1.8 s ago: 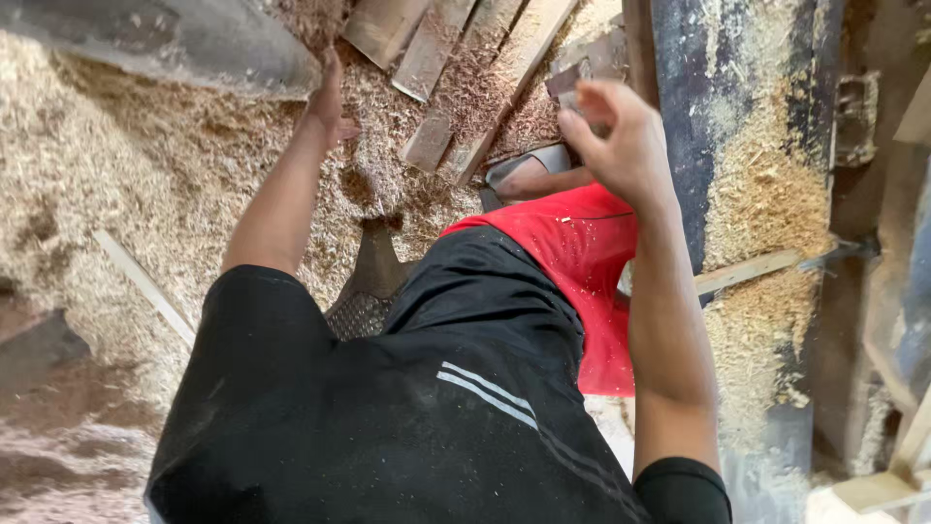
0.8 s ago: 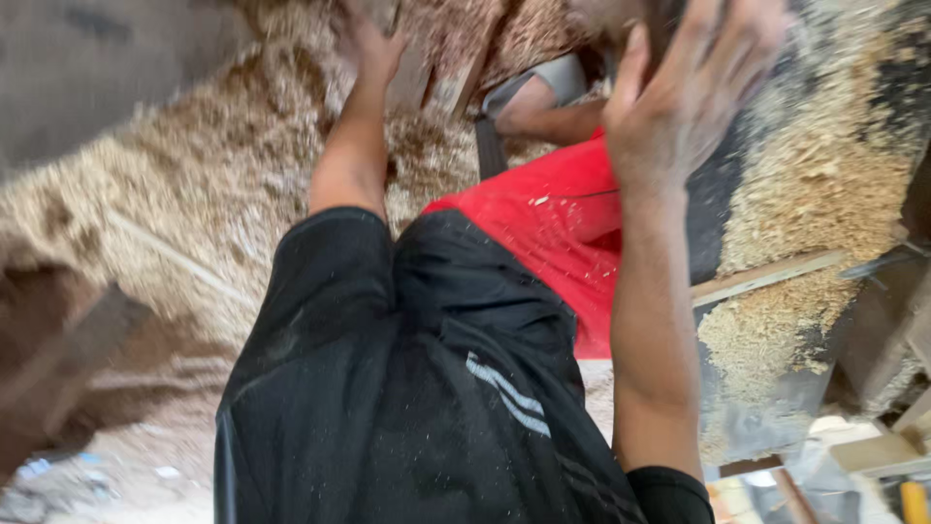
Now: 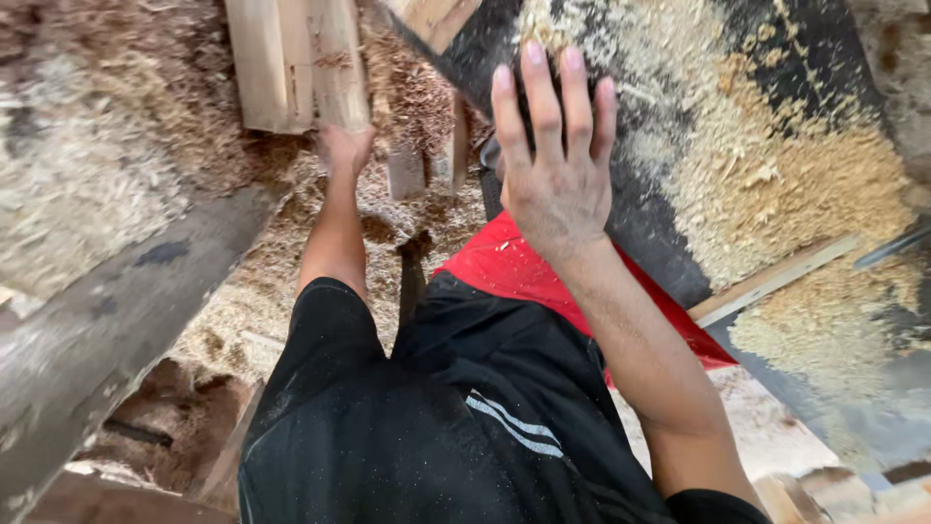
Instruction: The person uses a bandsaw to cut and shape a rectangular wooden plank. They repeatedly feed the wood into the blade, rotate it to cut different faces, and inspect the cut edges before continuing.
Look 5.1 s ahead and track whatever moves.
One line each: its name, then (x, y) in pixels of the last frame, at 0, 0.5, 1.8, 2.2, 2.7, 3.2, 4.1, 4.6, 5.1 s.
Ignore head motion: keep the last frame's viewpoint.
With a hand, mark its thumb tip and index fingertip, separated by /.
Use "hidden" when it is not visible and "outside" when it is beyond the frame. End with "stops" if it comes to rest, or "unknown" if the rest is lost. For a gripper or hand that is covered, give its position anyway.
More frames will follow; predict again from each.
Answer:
pale rectangular wooden plank: (337, 61) (405, 264) (475, 336) (524, 465) outside (751, 409) outside outside outside
left hand: (378, 124)/(321, 116) (357, 204)/(403, 187) (388, 73)/(423, 58) (324, 169)/(363, 97) (373, 228)/(365, 117) (599, 228)/(559, 150) (574, 260)/(690, 179) (588, 269)/(674, 176) (632, 239)/(688, 136)
right hand: (526, 130)/(509, 76) (488, 170)/(491, 157) (529, 302)/(493, 284) (592, 440)/(611, 347) outside/(792, 454) (779, 426)/(778, 385) (715, 282)/(776, 254) (850, 405)/(859, 334) (820, 352)/(814, 331)

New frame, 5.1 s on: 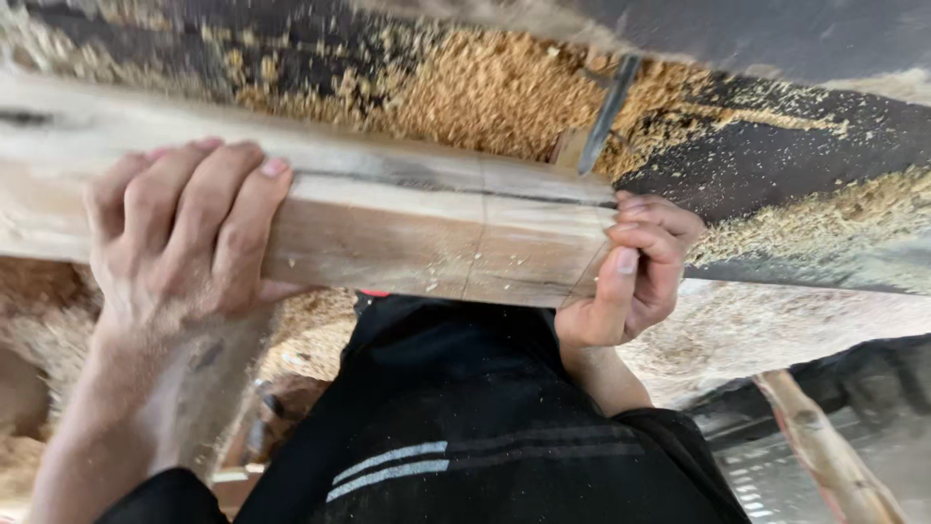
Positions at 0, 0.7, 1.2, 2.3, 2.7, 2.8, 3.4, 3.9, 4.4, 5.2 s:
pale rectangular wooden plank: (298, 204) (301, 191) (303, 184) (305, 194) (311, 190) (316, 184) (308, 200) (323, 188) (318, 175) (327, 187)
left hand: (325, 258)/(264, 168) (338, 265)/(257, 175) (351, 241)/(260, 169) (362, 246)/(273, 167) (360, 251)/(270, 171) (361, 254)/(264, 177) (365, 248)/(292, 167) (379, 248)/(285, 164) (358, 211)/(267, 150) (374, 234)/(299, 169)
right hand: (616, 257)/(611, 231) (624, 251)/(613, 230) (633, 239)/(620, 221) (643, 252)/(626, 225) (660, 238)/(627, 220) (660, 235)/(627, 217) (633, 244)/(632, 214) (665, 246)/(647, 224) (669, 245)/(648, 212) (685, 250)/(660, 218)

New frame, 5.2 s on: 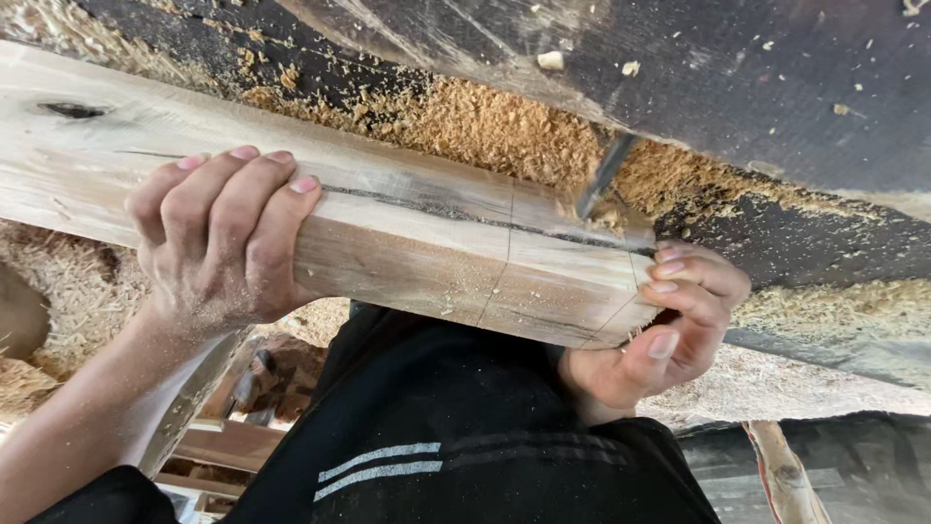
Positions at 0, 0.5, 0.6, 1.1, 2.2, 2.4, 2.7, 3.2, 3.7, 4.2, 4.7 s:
pale rectangular wooden plank: (323, 207) (324, 193) (339, 204) (339, 212) (340, 218) (338, 208) (351, 207) (351, 202) (341, 210) (353, 196) (333, 215)
left hand: (367, 253)/(301, 182) (360, 206)/(288, 157) (373, 223)/(286, 153) (368, 249)/(306, 182) (385, 268)/(314, 183) (360, 226)/(323, 175) (346, 215)/(315, 181) (388, 259)/(310, 149) (330, 208)/(331, 180) (331, 195)/(333, 172) (410, 273)/(357, 177)
right hand: (671, 336)/(656, 291) (675, 331)/(658, 284) (663, 320)/(658, 278) (668, 343)/(658, 293) (670, 331)/(666, 293) (686, 339)/(672, 295) (711, 339)/(691, 287) (682, 305)/(676, 262) (696, 339)/(682, 293) (743, 337)/(721, 274) (709, 325)/(695, 282)

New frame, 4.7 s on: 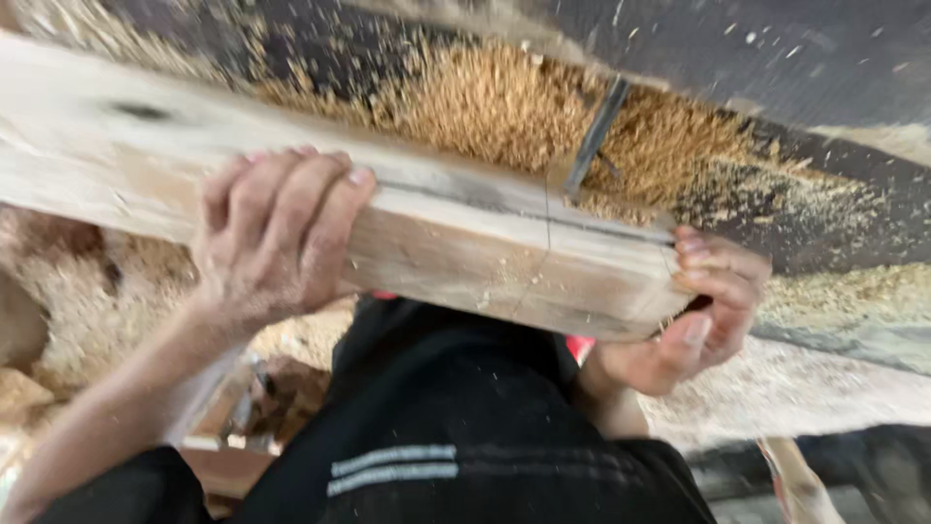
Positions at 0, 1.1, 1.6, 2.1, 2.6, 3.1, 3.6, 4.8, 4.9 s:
pale rectangular wooden plank: (342, 204) (356, 185) (349, 202) (349, 194) (349, 177) (342, 215) (349, 207) (349, 187) (350, 194)
left hand: (415, 266)/(364, 170) (394, 232)/(327, 155) (370, 210)/(360, 179) (370, 197)/(374, 172) (368, 194)/(370, 159) (417, 261)/(373, 178) (416, 265)/(373, 180) (417, 269)/(366, 174) (436, 250)/(363, 170)
right hand: (708, 304)/(693, 265) (725, 317)/(709, 269) (715, 315)/(691, 271) (746, 322)/(721, 265) (768, 315)/(739, 247) (746, 322)/(724, 281) (741, 316)/(711, 272) (783, 291)/(752, 233) (763, 292)/(733, 240)

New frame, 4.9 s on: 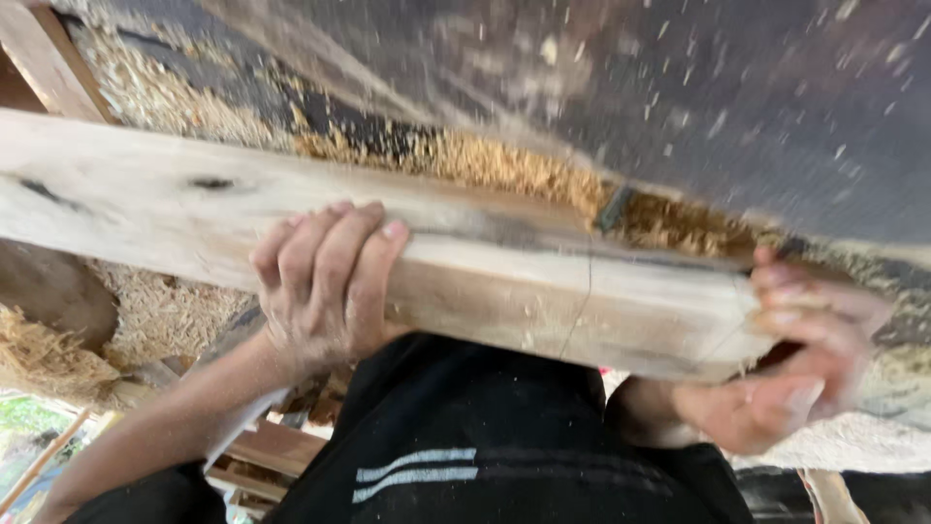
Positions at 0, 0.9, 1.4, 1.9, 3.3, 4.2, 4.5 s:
pale rectangular wooden plank: (375, 250) (355, 228) (352, 218) (338, 215) (341, 208) (359, 207) (345, 197)
left hand: (456, 301)/(390, 223) (429, 275)/(361, 191) (403, 266)/(345, 186) (383, 270)/(333, 179) (342, 207)/(309, 158) (401, 228)/(407, 191) (382, 215)/(342, 149)
right hand: (787, 386)/(762, 321) (730, 379)/(712, 315) (713, 371)/(689, 298) (706, 407)/(679, 299) (657, 362)/(657, 286) (810, 365)/(765, 322) (753, 362)/(728, 319)

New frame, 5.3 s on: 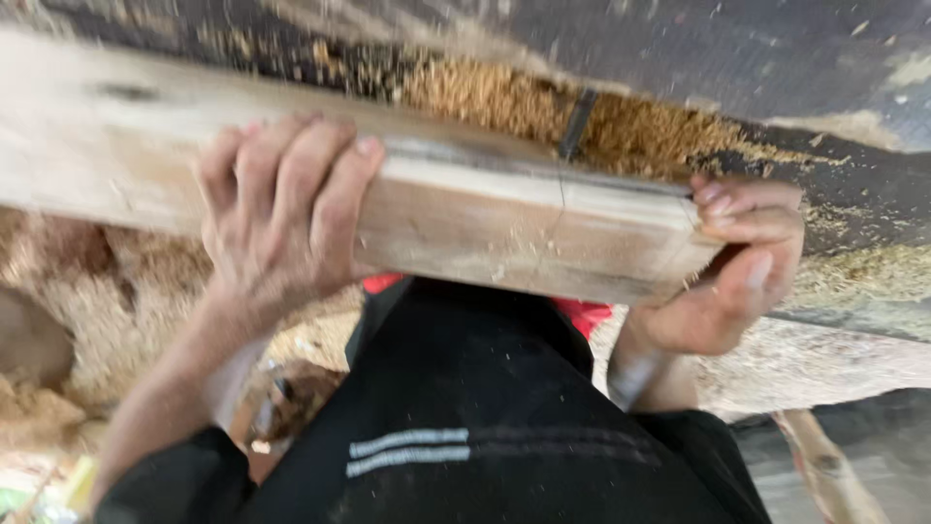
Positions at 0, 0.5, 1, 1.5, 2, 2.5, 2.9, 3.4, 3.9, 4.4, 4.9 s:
pale rectangular wooden plank: (352, 182) (372, 183) (365, 180) (323, 166) (319, 169) (319, 183) (326, 170) (355, 178) (288, 169) (317, 216) (275, 258)
left hand: (385, 184)/(368, 139) (418, 231)/(356, 138) (409, 257)/(337, 159) (317, 202)/(250, 127) (325, 248)/(244, 140) (336, 249)/(252, 151) (322, 196)/(248, 106) (378, 188)/(380, 140) (312, 203)/(240, 110) (355, 244)/(255, 147) (345, 291)/(337, 250)
right hand: (756, 263)/(713, 236) (753, 278)/(717, 233) (750, 290)/(747, 250) (623, 262)/(629, 236) (607, 267)/(611, 247) (626, 259)/(620, 245) (670, 245)/(671, 231) (755, 261)/(746, 238) (640, 247)/(646, 229) (540, 268)/(560, 245) (414, 362)/(410, 335)

